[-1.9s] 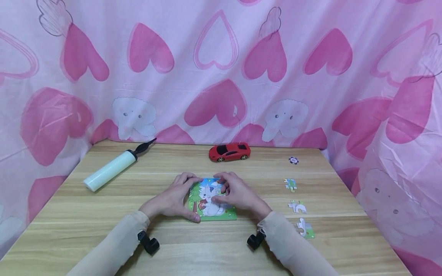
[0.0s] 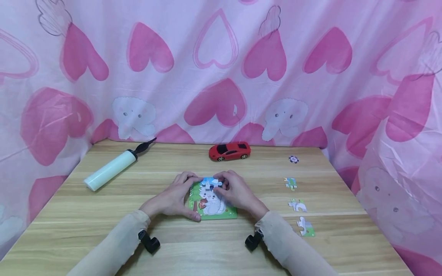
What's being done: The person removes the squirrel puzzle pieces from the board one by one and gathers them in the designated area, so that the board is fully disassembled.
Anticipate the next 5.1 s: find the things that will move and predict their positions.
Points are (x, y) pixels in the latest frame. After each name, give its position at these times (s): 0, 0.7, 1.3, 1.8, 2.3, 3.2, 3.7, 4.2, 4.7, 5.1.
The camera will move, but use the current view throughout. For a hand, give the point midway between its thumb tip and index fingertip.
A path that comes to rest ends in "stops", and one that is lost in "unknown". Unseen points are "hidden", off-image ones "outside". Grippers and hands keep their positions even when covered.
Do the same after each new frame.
blue sky puzzle piece: (213, 182) (232, 164) (251, 160) (266, 169) (264, 178) stops
right hand: (214, 184) (234, 166) (255, 161) (270, 170) (268, 180) (267, 181) (267, 180) (260, 163) (240, 156) (230, 166)

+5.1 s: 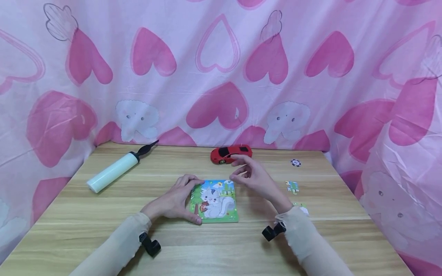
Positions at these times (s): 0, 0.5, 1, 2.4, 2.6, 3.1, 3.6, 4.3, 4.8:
squirrel face puzzle piece: (214, 199) (214, 199) (214, 199) (213, 197) (214, 197) (215, 197) (218, 192) (241, 171) (262, 168)
right hand: (231, 168) (219, 180) (214, 192) (213, 198) (214, 197) (214, 197) (219, 189) (243, 172) (265, 168)

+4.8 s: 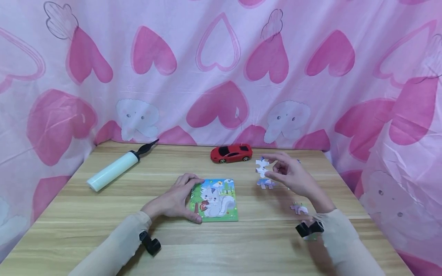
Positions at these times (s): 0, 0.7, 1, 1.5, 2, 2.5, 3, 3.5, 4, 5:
squirrel face puzzle piece: (262, 167) (274, 185) (272, 194) (271, 201) stops
right hand: (265, 167) (277, 186) (275, 193) (274, 201) (273, 202) (273, 203) (273, 197) (275, 180) (267, 168) (238, 170)

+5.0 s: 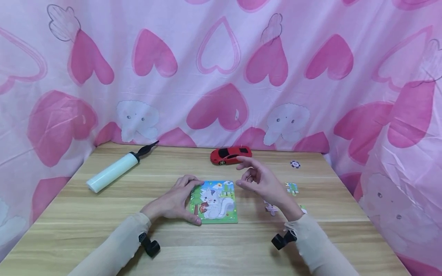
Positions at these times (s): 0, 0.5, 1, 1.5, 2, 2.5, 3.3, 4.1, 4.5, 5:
white squirrel body puzzle piece: (213, 213) (213, 213) (213, 213) (213, 213) (213, 213) (214, 212) (215, 211) (222, 195) (234, 184) (253, 177)
right hand: (238, 172) (227, 182) (217, 194) (215, 204) (214, 212) (212, 214) (212, 213) (220, 196) (233, 185) (254, 178)

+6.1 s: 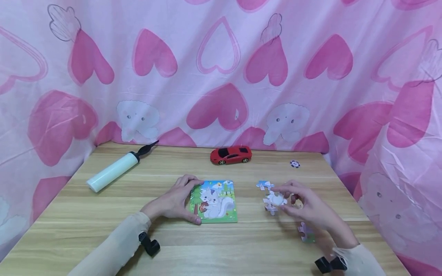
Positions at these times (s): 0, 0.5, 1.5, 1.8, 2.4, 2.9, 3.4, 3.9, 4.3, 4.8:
white squirrel body puzzle piece: (276, 200) (279, 219) (279, 229) stops
right hand: (278, 201) (278, 219) (279, 232) (279, 232) (278, 233) (274, 214) (264, 184) (245, 163) (234, 158) (219, 162)

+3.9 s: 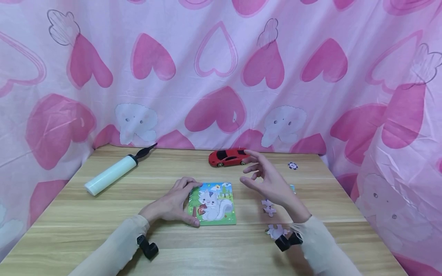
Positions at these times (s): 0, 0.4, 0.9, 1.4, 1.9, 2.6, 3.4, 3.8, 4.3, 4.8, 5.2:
right hand: (243, 165) (232, 160) (217, 163) (208, 177) (206, 187) (201, 193) stops

